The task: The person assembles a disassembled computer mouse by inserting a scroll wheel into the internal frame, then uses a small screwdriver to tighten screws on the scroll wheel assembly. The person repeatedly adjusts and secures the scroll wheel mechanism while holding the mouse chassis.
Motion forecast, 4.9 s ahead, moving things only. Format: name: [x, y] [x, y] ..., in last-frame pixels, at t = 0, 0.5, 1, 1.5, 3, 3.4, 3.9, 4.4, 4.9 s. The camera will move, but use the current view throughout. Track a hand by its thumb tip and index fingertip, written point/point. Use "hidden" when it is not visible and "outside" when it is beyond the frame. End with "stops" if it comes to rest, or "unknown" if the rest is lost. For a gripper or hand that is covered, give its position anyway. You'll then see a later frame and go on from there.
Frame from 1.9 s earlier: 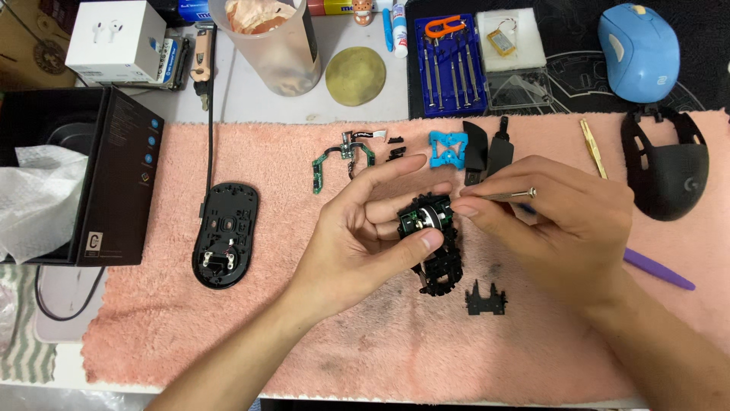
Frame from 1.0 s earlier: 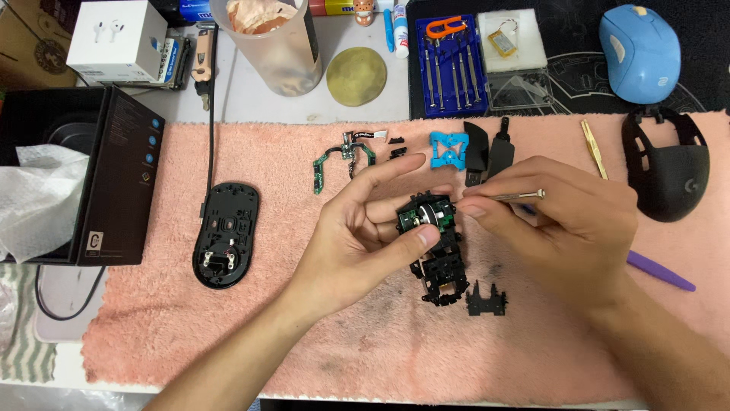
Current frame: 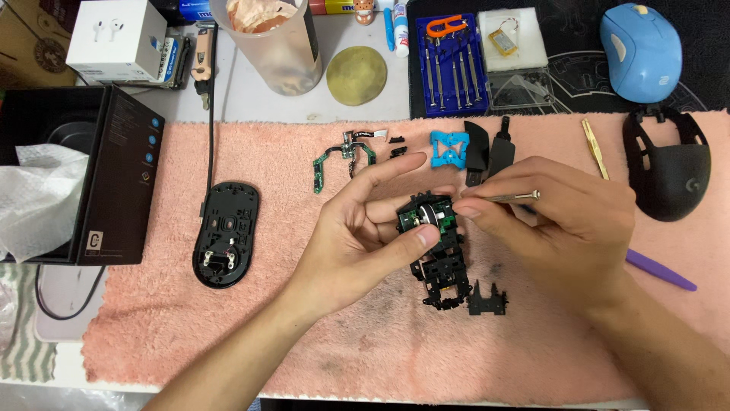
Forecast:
small silver precision screwdriver: [498, 199] [496, 205] [496, 209] [497, 210] [498, 208] [499, 208] [500, 208] [521, 195] [563, 150]
left hand: [433, 236]/[426, 155] [432, 236]/[426, 156] [433, 237]/[426, 157] [436, 241]/[426, 157] [439, 243]/[430, 160] [438, 243]/[429, 160] [439, 244]/[431, 161] [435, 238]/[434, 162] [428, 226]/[441, 181]
right hand: [459, 203]/[472, 197] [452, 207]/[483, 212] [451, 207]/[473, 200] [451, 207]/[475, 205] [452, 206]/[509, 233] [454, 203]/[489, 212] [453, 203]/[482, 208] [485, 183]/[501, 196] [539, 146]/[525, 136]

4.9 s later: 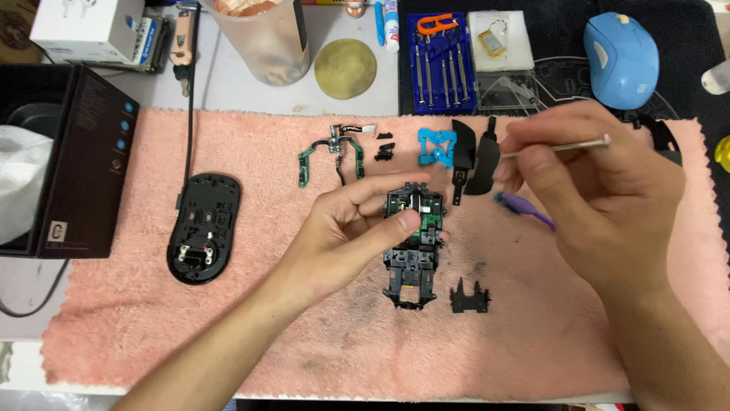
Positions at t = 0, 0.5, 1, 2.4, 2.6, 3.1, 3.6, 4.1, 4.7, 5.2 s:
small silver precision screwdriver: [550, 150] [481, 194] [472, 201] [467, 203] stops
left hand: [415, 222]/[429, 177] [419, 228]/[433, 196] stops
right hand: [526, 145]/[513, 134] [468, 197]/[490, 170] [457, 205]/[475, 179] [457, 205]/[468, 178] [455, 205]/[467, 178] [453, 204]/[469, 181] [448, 210]/[465, 187] [448, 210]/[467, 190] [449, 212]/[472, 194] [448, 212]/[474, 194]

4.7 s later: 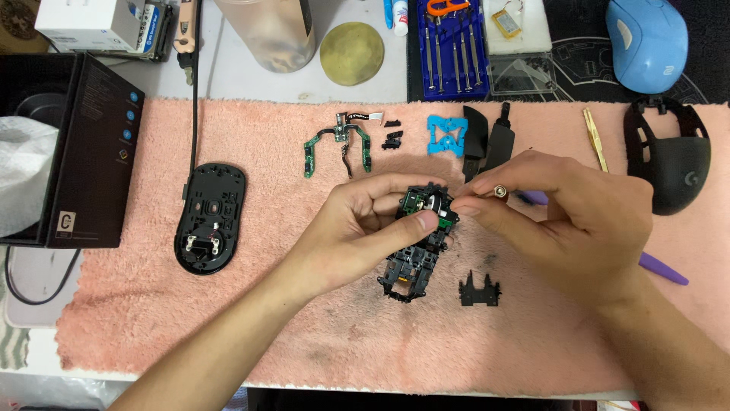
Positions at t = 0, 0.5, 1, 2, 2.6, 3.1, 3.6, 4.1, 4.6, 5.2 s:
small silver precision screwdriver: [478, 198] [478, 197] [479, 197] [481, 202] [482, 202] [484, 203] [488, 205] [487, 206] [482, 209] [499, 183]
right hand: [459, 202]/[485, 182] [459, 202]/[486, 182] [458, 201]/[486, 181] [457, 207]/[490, 188] [454, 208]/[491, 188] [456, 203]/[494, 189] [457, 201]/[493, 196] [457, 202]/[492, 194] [451, 204]/[487, 202] [486, 180]/[491, 164]

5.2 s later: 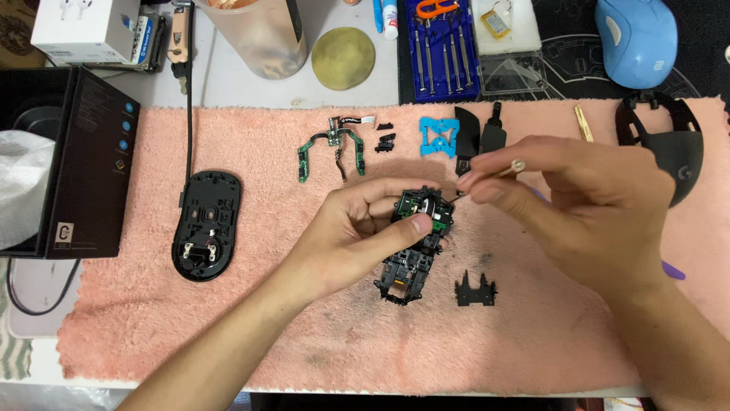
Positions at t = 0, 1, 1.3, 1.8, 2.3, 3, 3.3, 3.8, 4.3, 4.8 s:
black mouse internal frame with scroll wheel: [412, 245] [414, 248] [414, 249] [414, 247] [414, 249] [418, 245] [419, 243] [413, 245] [420, 275] [389, 233]
small silver precision screwdriver: [487, 183] [463, 205] [468, 210] [469, 202] [469, 204] [487, 191] [551, 133] [621, 79] [707, 33] [576, 50]
left hand: [427, 224]/[441, 188] [428, 228]/[439, 195] [432, 231]/[443, 197] [428, 227]/[440, 194] [430, 230]/[440, 197] [431, 230]/[441, 189] [429, 234]/[447, 192] [424, 225]/[434, 194] [434, 283]/[463, 205] [385, 197]/[427, 176]
right hand: [474, 181]/[479, 164] [442, 208]/[452, 196] [435, 216]/[464, 202] [443, 211]/[464, 192] [442, 212]/[468, 195] [456, 204]/[476, 190] [545, 107]/[561, 122] [642, 47]/[619, 50] [728, 8]/outside [564, 60]/[567, 60]

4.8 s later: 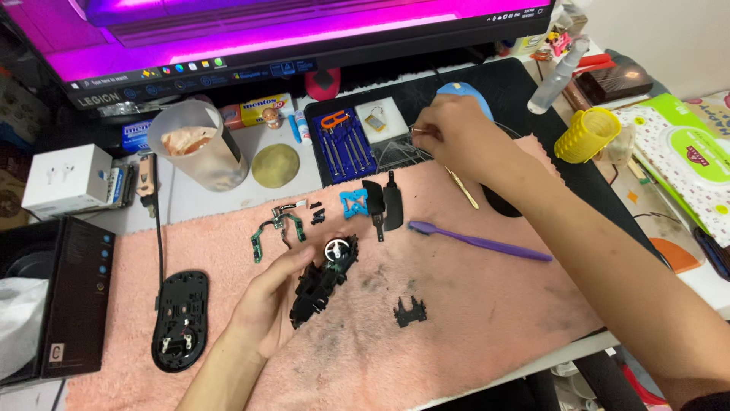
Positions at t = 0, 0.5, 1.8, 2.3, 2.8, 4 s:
black mouse internal frame with scroll wheel: [323, 280] [330, 286] [336, 289] [346, 290] stops
small silver precision screwdriver: [420, 132] [408, 141] [403, 146] [410, 137] [406, 141] [357, 229]
left hand: [313, 254]/[342, 233] [351, 310]/[344, 230] [353, 316]/[332, 259] [360, 314]/[359, 273] [359, 308]/[359, 273] [333, 264]/[333, 250]
right hand: [415, 139]/[417, 139] [416, 141]/[428, 151] [442, 145]/[440, 155] [415, 146]/[418, 139] [420, 145]/[424, 152] [357, 236]/[359, 239]

